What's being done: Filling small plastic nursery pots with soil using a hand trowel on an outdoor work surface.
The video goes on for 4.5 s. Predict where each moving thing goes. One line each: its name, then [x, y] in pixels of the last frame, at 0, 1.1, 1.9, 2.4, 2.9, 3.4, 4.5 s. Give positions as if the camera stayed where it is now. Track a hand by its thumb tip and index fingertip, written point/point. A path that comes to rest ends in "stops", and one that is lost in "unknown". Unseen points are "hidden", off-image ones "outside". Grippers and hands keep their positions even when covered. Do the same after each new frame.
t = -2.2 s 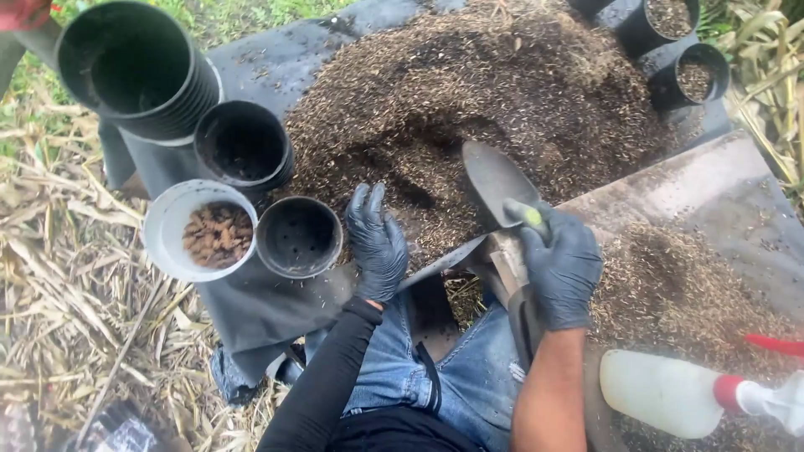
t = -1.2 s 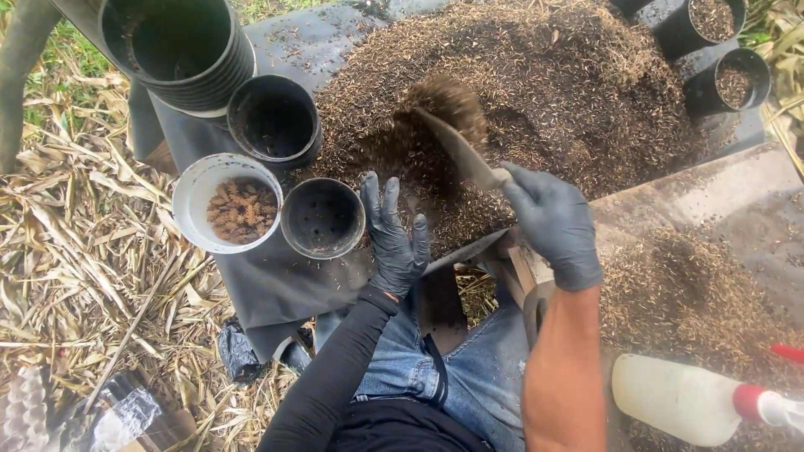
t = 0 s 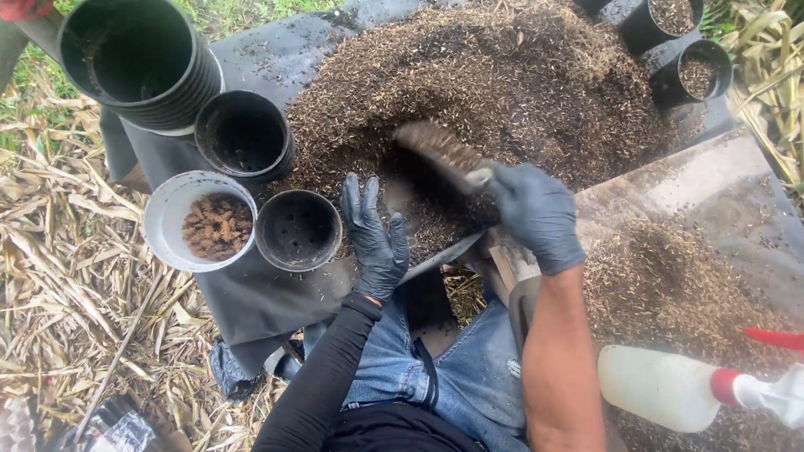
metal hand trowel with gray and green handle: [467, 172] [454, 211] [473, 161] [458, 178] [466, 195] stops
left hand: [399, 215]/[374, 179] [397, 213]/[374, 177] [396, 215]/[372, 178] [454, 289]/[438, 259] [342, 262]/[254, 185] [332, 249]/[251, 178] [235, 171]/[246, 166]
right hand: [493, 186]/[485, 167] [479, 211]/[468, 199] [502, 174]/[497, 151] [481, 187]/[475, 166] [490, 208]/[488, 180] stops

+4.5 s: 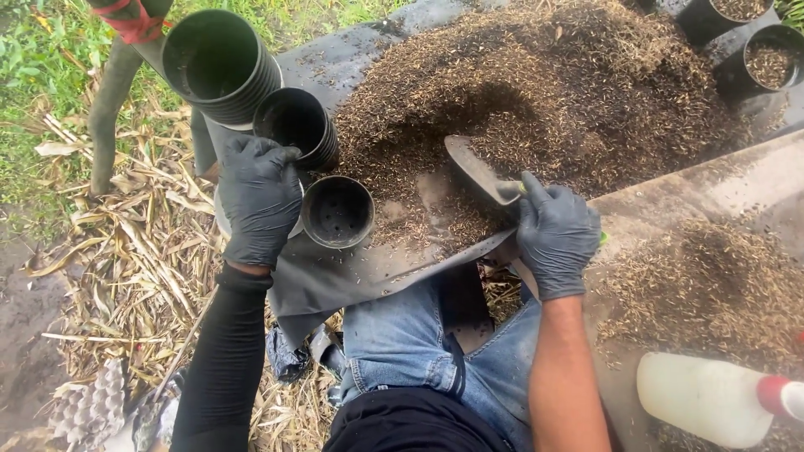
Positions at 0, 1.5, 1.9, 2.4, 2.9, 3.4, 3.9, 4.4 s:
metal hand trowel with gray and green handle: [501, 188] [514, 189] [511, 190] [485, 202] [508, 194] stops
small black plastic nursery pot: [290, 122] [429, 201] [429, 203] [428, 222] [434, 211] stops
left hand: [291, 163]/[301, 159] [452, 241]/[409, 205] [456, 216]/[386, 187] [462, 240]/[396, 210] [454, 235]/[396, 191] [456, 226]/[397, 190] stops
right hand: [527, 201]/[525, 176] [533, 210]/[540, 171] [534, 203]/[531, 177] [509, 211]/[500, 194] [525, 208]/[553, 186] [527, 212]/[565, 189] [527, 215]/[564, 191] [571, 180]/[571, 177]

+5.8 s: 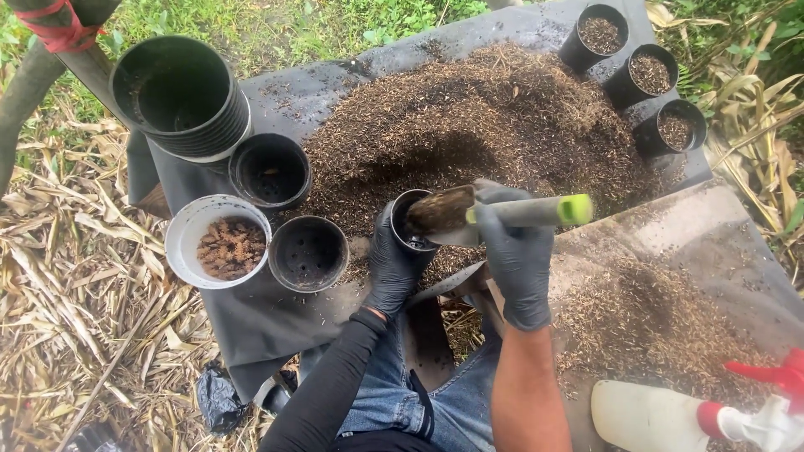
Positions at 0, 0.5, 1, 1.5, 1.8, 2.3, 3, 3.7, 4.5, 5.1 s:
metal hand trowel with gray and green handle: [484, 213] [515, 231] [504, 218] [518, 234] [506, 240] [515, 217] [521, 228] [488, 223] [500, 221] [525, 213]
small black plastic nursery pot: [416, 221] [394, 218] [421, 220] [427, 217] [426, 217] [429, 216] [424, 218] [422, 218] [397, 219] [423, 218]
left hand: [438, 232]/[416, 200] [427, 233]/[374, 206] [445, 239]/[401, 203] [453, 237]/[413, 196] [452, 239]/[407, 198] [450, 239]/[405, 200] [450, 236]/[402, 199] [444, 239]/[400, 199] [429, 237]/[382, 209] [442, 236]/[398, 204]
right hand: [469, 201]/[477, 193] [527, 210]/[529, 217] [525, 204]/[532, 211] [543, 225]/[548, 227] [495, 235]/[519, 228] [531, 202]/[536, 209] [556, 214]/[556, 216] [482, 207]/[492, 203] [527, 201]/[524, 211] [577, 213]/[571, 206]

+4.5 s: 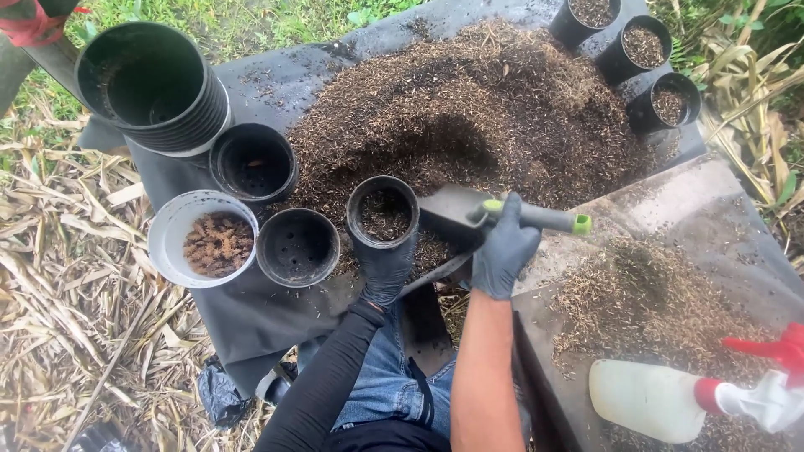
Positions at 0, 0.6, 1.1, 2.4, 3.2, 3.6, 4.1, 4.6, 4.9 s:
metal hand trowel with gray and green handle: [487, 210] [511, 200] [509, 206] [466, 211] [498, 201] [485, 197] [507, 207] [494, 212] [468, 209]
small black plastic nursery pot: [383, 212] [409, 210] stops
left hand: [416, 228]/[367, 203] [430, 227]/[382, 196] [438, 227]/[391, 195] [437, 230]/[391, 193] [430, 227]/[382, 195] [432, 226]/[381, 196] [436, 225]/[386, 191] [433, 228]/[389, 194] [431, 230]/[388, 194]
right hand: [513, 188]/[511, 198] [563, 198]/[557, 191] [528, 186]/[535, 187] [454, 201]/[468, 191] [510, 187]/[526, 188] [520, 188]/[523, 190] [550, 192]/[553, 191] [492, 195]/[503, 193] [462, 198]/[472, 192]

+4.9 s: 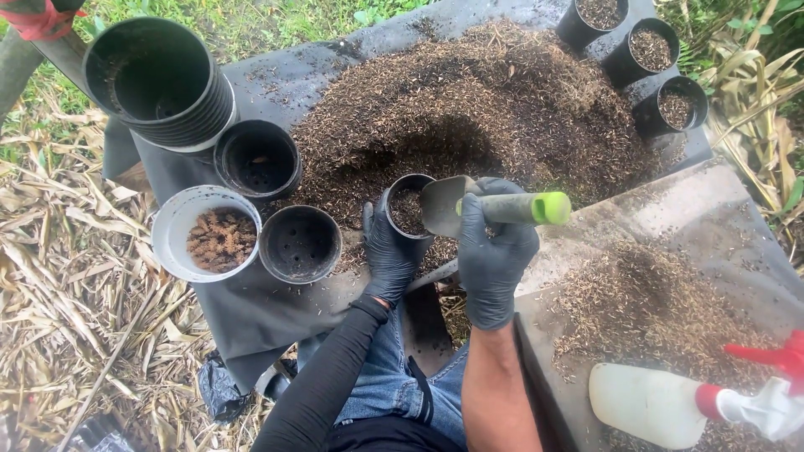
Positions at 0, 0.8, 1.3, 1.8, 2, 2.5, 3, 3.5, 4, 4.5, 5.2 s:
metal hand trowel with gray and green handle: [475, 207] [524, 212] [483, 195] [522, 200] [516, 203] [514, 205] [496, 208] [476, 191] [528, 202] [522, 202] [532, 217]
right hand: [469, 196]/[479, 190] [545, 195]/[562, 191] [505, 182]/[508, 184] [568, 184]/[564, 188] [561, 183]/[562, 185] [528, 186]/[545, 178] [488, 189]/[506, 187] [496, 166]/[501, 176] [572, 184]/[574, 188] [561, 181]/[565, 187] [541, 193]/[555, 203]

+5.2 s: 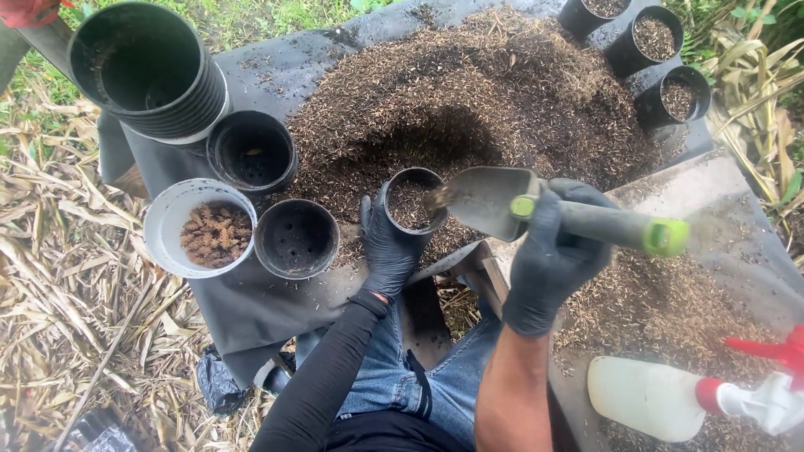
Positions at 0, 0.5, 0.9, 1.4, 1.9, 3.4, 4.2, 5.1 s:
metal hand trowel with gray and green handle: [534, 210] [489, 205] [512, 205] [490, 184] [524, 210] [521, 206] [533, 196] [520, 209]
right hand: [543, 185]/[558, 195] [488, 190]/[500, 194] [519, 187]/[529, 190] [520, 165]/[525, 174] [574, 189]/[566, 193] [578, 188]/[566, 191] [569, 175]/[566, 183] [566, 187]/[561, 190]

